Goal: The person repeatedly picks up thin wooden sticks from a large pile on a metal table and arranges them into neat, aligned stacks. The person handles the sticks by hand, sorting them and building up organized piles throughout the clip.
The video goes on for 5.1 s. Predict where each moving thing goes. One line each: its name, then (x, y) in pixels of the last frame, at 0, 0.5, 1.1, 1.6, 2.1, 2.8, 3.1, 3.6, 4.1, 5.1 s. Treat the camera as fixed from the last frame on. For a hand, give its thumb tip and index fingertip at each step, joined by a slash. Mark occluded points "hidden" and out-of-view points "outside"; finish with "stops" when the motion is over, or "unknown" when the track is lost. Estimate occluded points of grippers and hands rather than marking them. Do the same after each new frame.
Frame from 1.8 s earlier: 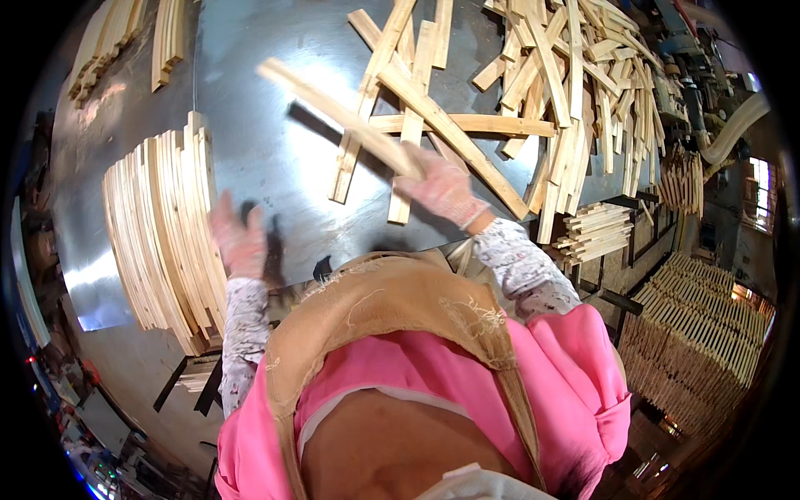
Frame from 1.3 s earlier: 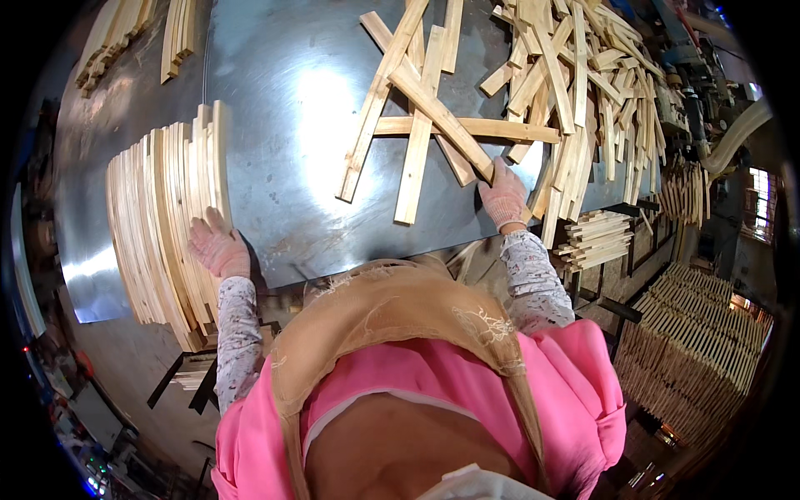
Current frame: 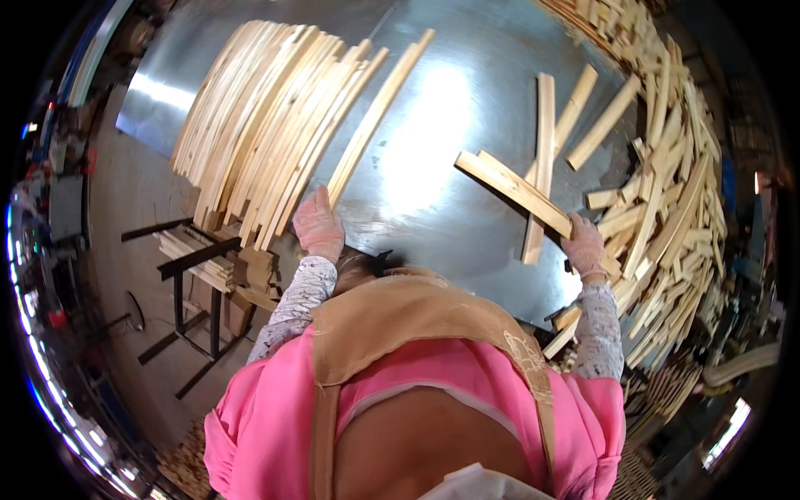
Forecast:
tan wooden slat: (525, 190) (435, 116) (272, 131) (254, 88) hidden hidden hidden hidden hidden hidden
long knotted wooden slat: (375, 115) (351, 123) (351, 123) (351, 123) (351, 123) hidden hidden hidden hidden hidden
flat pale wooden slat: (542, 169) (542, 169) (469, 144) (344, 147) hidden hidden hidden hidden hidden hidden
tan wooden slat: (512, 195) (425, 131) (276, 135) (258, 95) hidden hidden hidden hidden hidden hidden
short wooden slat: (562, 127) (562, 127) (562, 127) (562, 127) (610, 110) (420, 118) (342, 132) hidden hidden hidden
flat wooden slat: (604, 121) (604, 121) (604, 121) (604, 121) (623, 113) (494, 133) (353, 139) (257, 93) hidden hidden
knotted wooden slat: hidden hidden hidden hidden hidden hidden hidden hidden (586, 92) (561, 105)
left hand: (332, 211)/(317, 187) (376, 184)/(364, 168) (252, 168)/(225, 135) (237, 160)/(212, 133) (467, 164)/(467, 139) (394, 181)/(374, 164) (340, 161)/(325, 126) (240, 152)/(232, 132) (478, 147)/(463, 121) (541, 149)/(532, 136)
right hand: (565, 239)/(572, 214) (462, 130)/(455, 104) (460, 179)/(463, 165) (457, 152)/(476, 135) (579, 153)/(596, 160) (482, 209)/(470, 203) (443, 197)/(436, 186) (482, 154)/(490, 136) (567, 151)/(576, 143) (610, 131)/(624, 116)

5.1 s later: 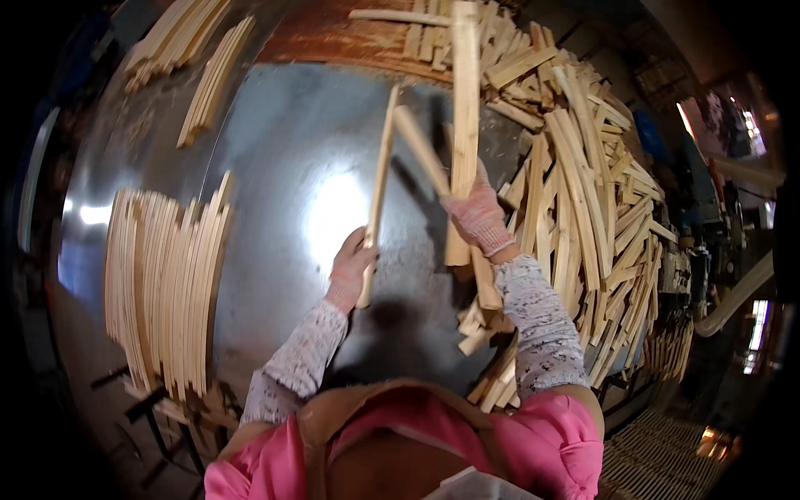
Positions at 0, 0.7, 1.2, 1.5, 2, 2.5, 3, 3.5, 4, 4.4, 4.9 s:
knotted wooden slat: (379, 194) (328, 245) (285, 245) (225, 291) (212, 278) hidden hidden hidden hidden hidden hidden
wide pale wooden slat: (464, 131) (365, 243) (360, 269) (250, 296) (226, 300) (226, 300) (226, 300) (226, 300) hidden hidden hidden
short wooden slat: (440, 185) (306, 259) (284, 278) (233, 314) (215, 298) hidden hidden hidden hidden hidden hidden
golden wooden slat: hidden hidden hidden (446, 253) (441, 243) (386, 218) (345, 306) (260, 285) (243, 318) hidden hidden
long curved wooden slat: hidden hidden hidden (486, 280) (486, 280) (473, 220) (367, 264) (264, 280) (250, 316) hidden hidden
long pale wooden slat: hidden hidden hidden hidden (493, 211) (486, 208) (383, 274) (318, 284) (251, 292) stops
broad knotted wooden slat: hidden hidden hidden hidden hidden hidden (391, 283) (356, 298) (359, 302) (384, 301) (318, 301)
narrow wooden slat: hidden hidden hidden hidden hidden hidden (404, 278) (374, 278) (374, 278) (395, 267) (349, 279)
left hand: (371, 251)/(367, 234) (335, 276)/(331, 263) (292, 311)/(282, 290) (257, 344)/(242, 323) (285, 332)/(270, 308) (362, 281)/(343, 250) (346, 339)/(340, 325) (283, 354)/(268, 331) (287, 380)/(270, 350) (372, 363)/(365, 328) (315, 322)/(314, 307)
right hand: (447, 193)/(465, 163) (351, 275)/(363, 251) (355, 323)/(374, 303) (260, 350)/(264, 335) (421, 281)/(435, 275) (508, 234)/(531, 222) (360, 343)/(391, 311) (319, 321)/(336, 289) (334, 328)/(350, 294) (388, 319)/(407, 297) (347, 288)/(342, 284)

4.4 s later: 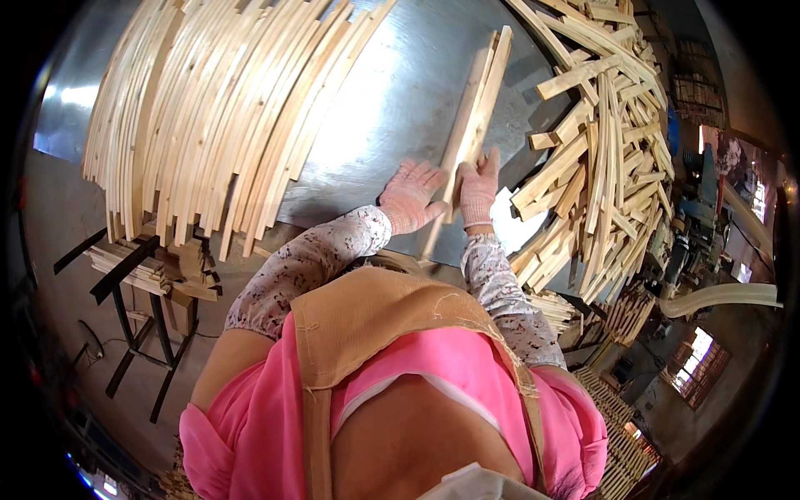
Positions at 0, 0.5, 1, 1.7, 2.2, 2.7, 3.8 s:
broad knotted wooden slat: (462, 144) (408, 119) (365, 102) (309, 100) hidden hidden hidden
narrow wooden slat: (488, 112) (446, 107) (413, 97) (309, 129) (340, 119) (348, 108) hidden
curved pale wooden slat: hidden hidden hidden (266, 17) (148, 77) hidden hidden
knotted wooden slat: hidden hidden hidden hidden (539, 28) (539, 28) (572, 39)
left hand: (441, 204)/(436, 167) (398, 142)/(390, 130) (338, 188)/(334, 150) (255, 134)/(242, 115) (141, 185)/(113, 156) (393, 25)/outside (527, 55)/(524, 28)
right hand: (463, 162)/(483, 147) (433, 118)/(424, 114) (391, 135)/(390, 121) (308, 114)/(310, 100) (342, 137)/(359, 120) (434, 86)/(453, 71) (541, 130)/(539, 124)

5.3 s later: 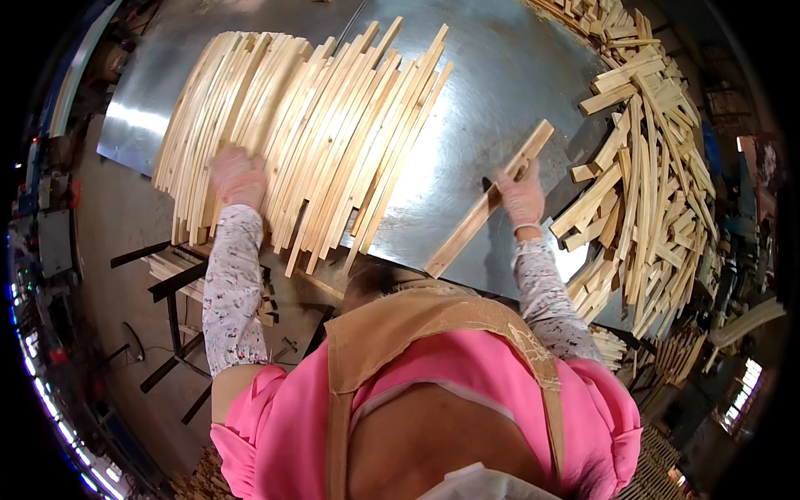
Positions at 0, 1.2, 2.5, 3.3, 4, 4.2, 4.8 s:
reddish wooden slat: (490, 200) (495, 201) (495, 201) (495, 201) (475, 187) (488, 108) (398, 160)
broad wooden slat: hidden (430, 165) (372, 158) (372, 158) hidden hidden hidden
curved wooden slat: hidden hidden (486, 161) (447, 132) (196, 100) (177, 101) (171, 110)
curved pale wooden slat: hidden hidden (505, 131) (456, 135) (209, 97) (187, 101) (178, 113)
left hand: (265, 155)/(251, 153) (402, 230)/(394, 210) (477, 127)/(477, 127) (440, 173)/(431, 151) (198, 163)/(175, 144) (176, 159)/(158, 144) (236, 176)/(227, 152)
right hand: (499, 171)/(530, 161) (424, 174)/(430, 160) (525, 176)/(525, 162) (441, 144)/(446, 146) (489, 190)/(478, 170) (494, 122)/(495, 109) (401, 142)/(416, 135)

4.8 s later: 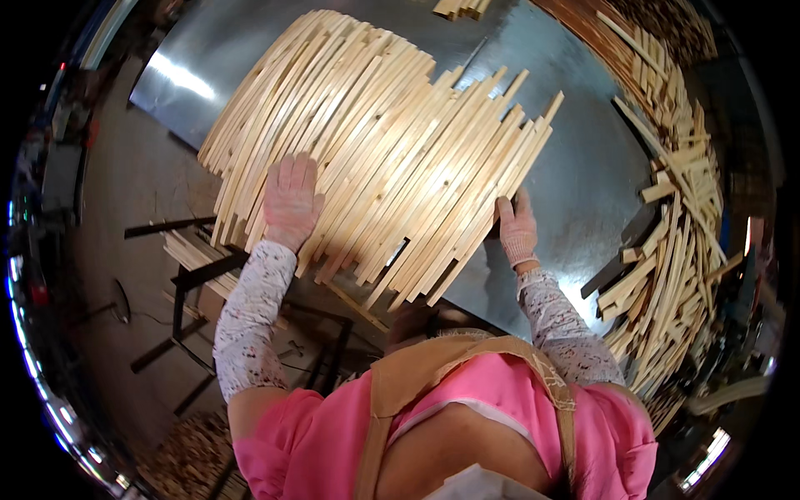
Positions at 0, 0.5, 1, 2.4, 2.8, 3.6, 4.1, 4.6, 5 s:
bark-edged wooden slat: hidden (437, 177) (525, 183) (581, 410) (590, 393) (589, 398) (589, 403) hidden hidden
left hand: (317, 186)/(313, 156) (372, 206)/(378, 174) (317, 157)/(313, 138) (587, 393)/(587, 385) (575, 382)/(575, 369) (585, 373)/(583, 360) (583, 376)/(585, 362) (608, 322)/(606, 306) (514, 178)/(521, 161)
right hand: (503, 200)/(512, 193) (427, 192)/(430, 176) (524, 258)/(540, 233) (586, 409)/(576, 416) (597, 391)/(587, 396) (577, 384)/(573, 391) (579, 385)/(576, 393) (582, 391)/(585, 402) (641, 347)/(654, 343)

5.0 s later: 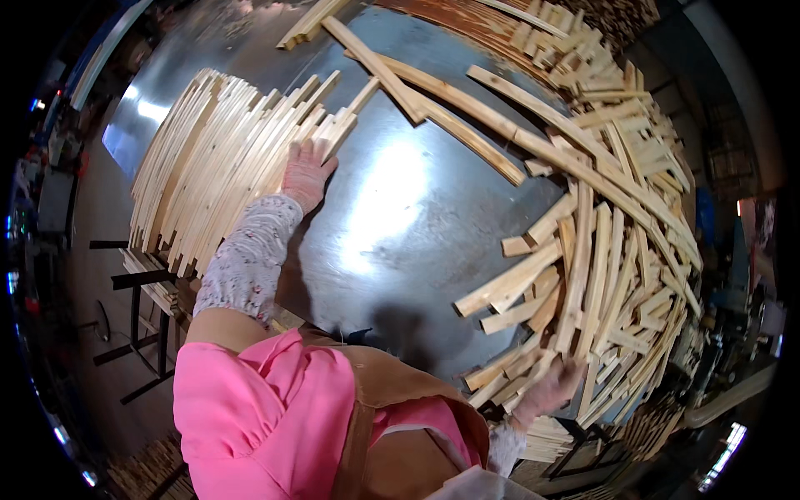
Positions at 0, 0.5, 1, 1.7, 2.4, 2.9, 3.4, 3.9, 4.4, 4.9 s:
long curved wooden slat: (525, 137) (477, 120) (430, 119) (427, 101) (551, 102) (501, 125) (458, 162) (464, 147) (447, 212) (434, 212)
brownish wooden slat: hidden hidden (316, 187) (306, 183) (308, 212) (292, 220) (285, 227) (357, 223) (357, 223) (369, 217)
knotted tan wooden slat: hidden hidden hidden (321, 229) (321, 229) (321, 229) (321, 229) (321, 229) (341, 195) (366, 200)
left hand: (330, 176)/(341, 159) (326, 177)/(335, 159) (361, 113)/(355, 97) (339, 115)/(344, 119) (309, 145)/(328, 173) (314, 136)/(320, 172) (314, 120)/(321, 156) (342, 36)/(348, 37) (320, 252)/(314, 218) (338, 257)/(334, 221)
right hand: (557, 361)/(580, 353) (415, 102)/(422, 83) (469, 163)/(476, 137) (459, 139)/(470, 113) (504, 194)/(509, 171) (415, 272)/(446, 228) (426, 270)/(456, 242) (393, 230)/(410, 209) (400, 274)/(423, 258) (378, 241)/(408, 219)

